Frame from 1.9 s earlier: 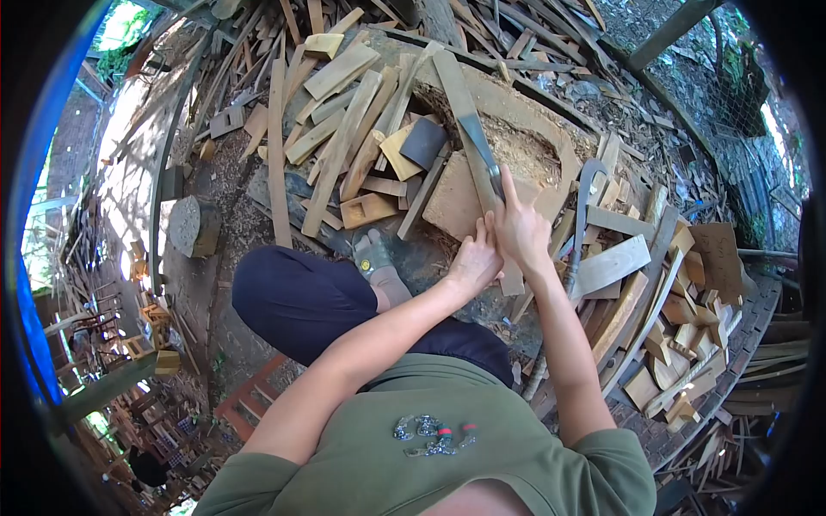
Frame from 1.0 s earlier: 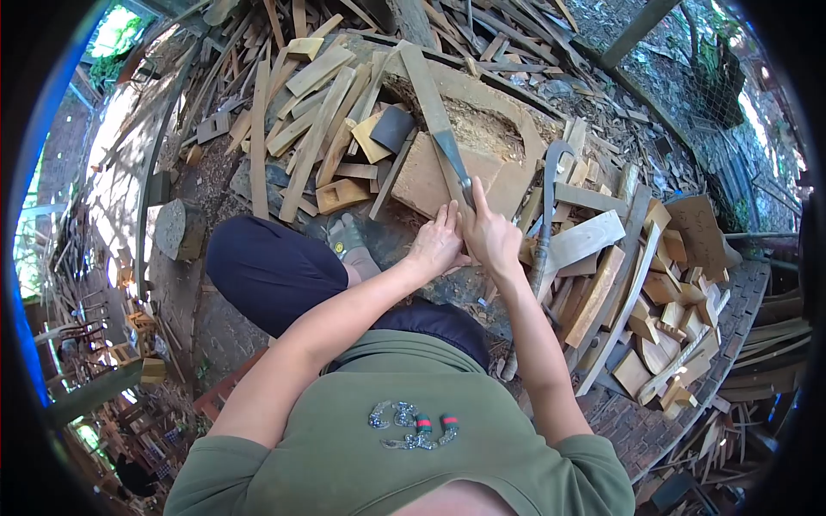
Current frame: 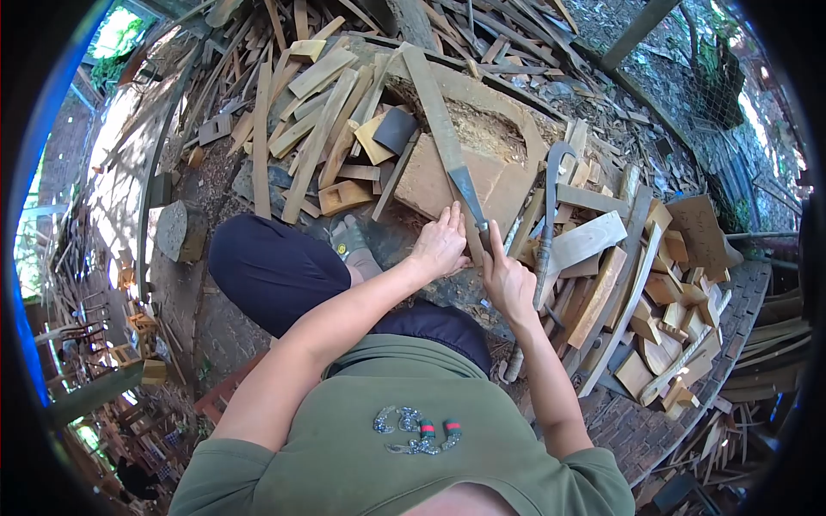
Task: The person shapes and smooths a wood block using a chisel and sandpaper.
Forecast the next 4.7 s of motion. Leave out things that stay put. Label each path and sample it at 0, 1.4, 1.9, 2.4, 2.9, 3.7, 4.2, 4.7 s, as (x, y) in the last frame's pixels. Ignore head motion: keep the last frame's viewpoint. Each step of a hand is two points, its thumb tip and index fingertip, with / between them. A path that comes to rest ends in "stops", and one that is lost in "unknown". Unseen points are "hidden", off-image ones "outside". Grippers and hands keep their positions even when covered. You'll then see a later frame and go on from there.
long flat wooden slat: (448, 146) (447, 148) (445, 146) (444, 145) (446, 145) (440, 132) (429, 123) (425, 117)
wide chisel with wooden handle: (481, 224) (446, 116) (449, 126) (445, 121) (428, 79) (523, 228) (494, 217) (474, 218)
left hand: (461, 260)/(458, 214) (459, 259)/(455, 216) (456, 243)/(456, 213) (456, 238)/(457, 215) (457, 239)/(458, 216) (480, 255)/(489, 249) (459, 231)/(472, 208) (443, 224)/(447, 198)
right hand: (484, 255)/(498, 223) (449, 138)/(459, 115) (453, 148)/(462, 123) (449, 143)/(459, 117) (430, 94)/(441, 75) (521, 257)/(534, 235) (497, 251)/(513, 223) (479, 249)/(488, 212)

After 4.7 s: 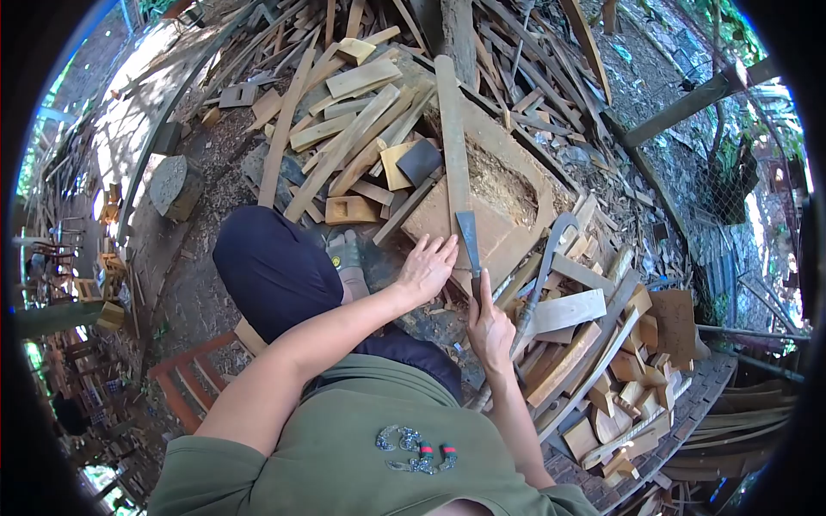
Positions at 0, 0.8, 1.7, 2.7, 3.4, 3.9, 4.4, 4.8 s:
long flat wooden slat: (456, 161) (446, 154) (465, 160) (464, 145) stops
wide chisel with wooden handle: (476, 272) (493, 277) (477, 259) (472, 196) (477, 222) (476, 189) (472, 143) (476, 144)
left hand: (443, 268)/(454, 245) (458, 249)/(476, 236) (437, 258)/(454, 237) (447, 243)/(454, 231) stops
right hand: (473, 302)/(490, 270) (487, 308)/(507, 286) (475, 290)/(489, 261) (468, 222)/(485, 195) (473, 247)/(489, 220) (473, 217)/(489, 190) (467, 163)/(485, 147) (471, 164)/(490, 149)

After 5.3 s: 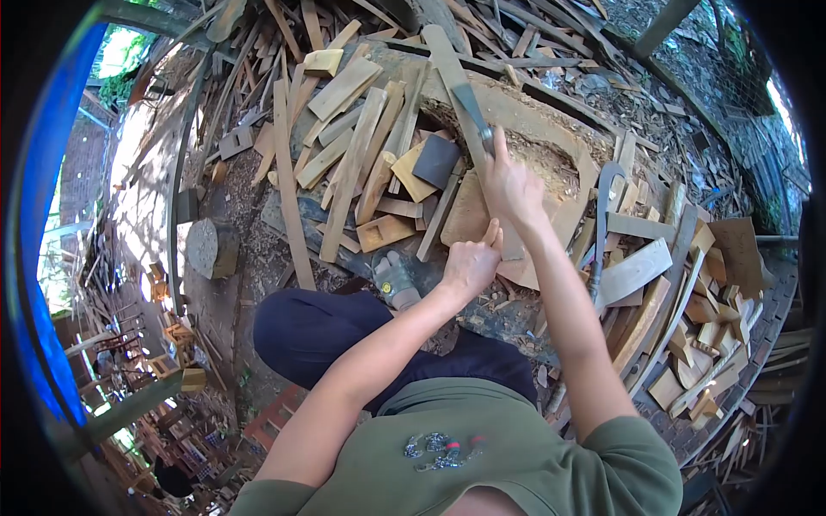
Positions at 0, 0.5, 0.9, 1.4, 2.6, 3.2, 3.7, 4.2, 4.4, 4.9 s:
long flat wooden slat: (476, 137) (474, 135) (478, 140) (478, 142) (479, 155) (477, 155) (472, 146) stops
wide chisel with wooden handle: (485, 132) (480, 126) (461, 79) (448, 48) (525, 268) (504, 212) (508, 212) (501, 193) (493, 175) (481, 143)
left hand: (486, 259)/(495, 234) (489, 257)/(494, 232) (490, 257)/(497, 232) (492, 257)/(494, 232) (482, 280)/(498, 247) stops
right hand: (488, 159)/(502, 132) (482, 149)/(496, 124) (464, 95)/(479, 75) (445, 63)/(460, 52) (528, 296)/(542, 262) (507, 242)/(522, 209) (515, 242)/(528, 207) (504, 221)/(516, 187) (498, 198)/(508, 164) (487, 169)/(498, 138)

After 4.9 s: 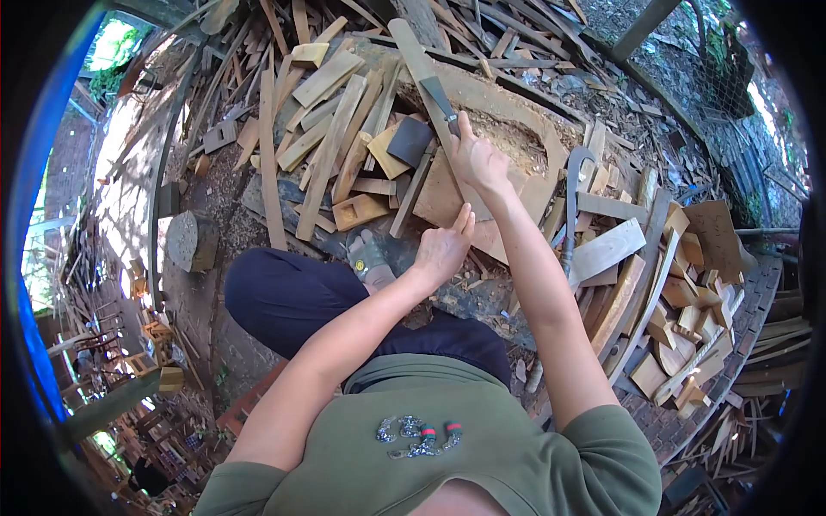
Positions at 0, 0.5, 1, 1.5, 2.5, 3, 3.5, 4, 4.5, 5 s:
long flat wooden slat: (440, 116) (441, 118) (443, 115) (440, 112) (441, 114) (443, 119) (439, 126) (423, 132) (416, 123) (406, 112)
wide chisel with wooden handle: (450, 117) (444, 103) (447, 107) (448, 110) (418, 50) (508, 246) (508, 265) (507, 255) (514, 186) (509, 154)
right hand: (455, 140)/(466, 114) (445, 122)/(458, 101) (447, 125)/(458, 102) (450, 128)/(461, 105) (416, 62)/(427, 57) (512, 276)/(523, 240) (508, 293)/(523, 261) (510, 282)/(522, 250) (516, 214)/(532, 190) (451, 192)/(467, 168)

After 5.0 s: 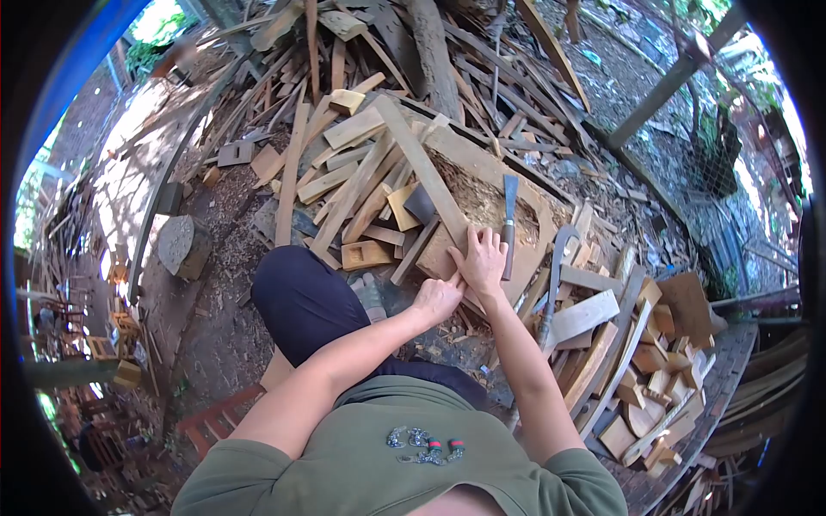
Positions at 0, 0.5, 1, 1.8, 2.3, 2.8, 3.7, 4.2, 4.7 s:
long flat wooden slat: (429, 174) (437, 186) (470, 191) (450, 207) (477, 242) (460, 233) stops
dark sandpaper sheet: (421, 204) (421, 204) (421, 204) (421, 204) (421, 204) (421, 204) (421, 204) (429, 195) (480, 244)
left hand: (449, 296)/(458, 280) (462, 290)/(463, 286) (467, 294)/(481, 284) (474, 267)/(471, 256) (477, 276)/(474, 276) (463, 286)/(455, 268) (405, 236)/(404, 231) (425, 207)/(409, 196) (480, 257)/(474, 264)
right hand: (456, 249)/(473, 231) (465, 244)/(467, 241) (477, 233)/(464, 236) (476, 304)/(495, 287) (489, 302)/(469, 309) (474, 324)/(479, 309) (505, 360)/(509, 349) (505, 361)/(506, 353) (497, 256)/(486, 252)

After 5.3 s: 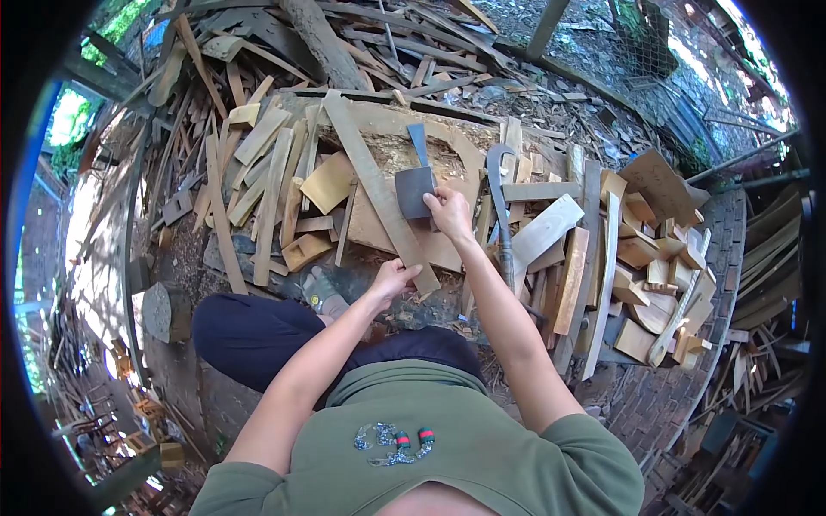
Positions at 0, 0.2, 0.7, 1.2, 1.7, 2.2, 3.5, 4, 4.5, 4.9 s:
dark sandpaper sheet: (416, 192) (426, 214) (542, 266) (421, 194) (389, 140) (364, 123) (376, 135) (378, 137) (379, 141) (380, 122)
left hand: (420, 266)/(421, 266) (410, 276)/(412, 276) (399, 257)/(401, 258) (369, 247)/(347, 237) (395, 218)/(349, 186) (395, 195)/(360, 170) stops
right hand: (425, 197)/(431, 198) (433, 220)/(434, 228) (541, 275)/(538, 285) (434, 216)/(434, 210) (399, 165)/(393, 145) (369, 134)/(362, 119) (383, 142)/(371, 125) (384, 149)/(373, 133) (383, 153)/(376, 135) (383, 136)/(377, 118)

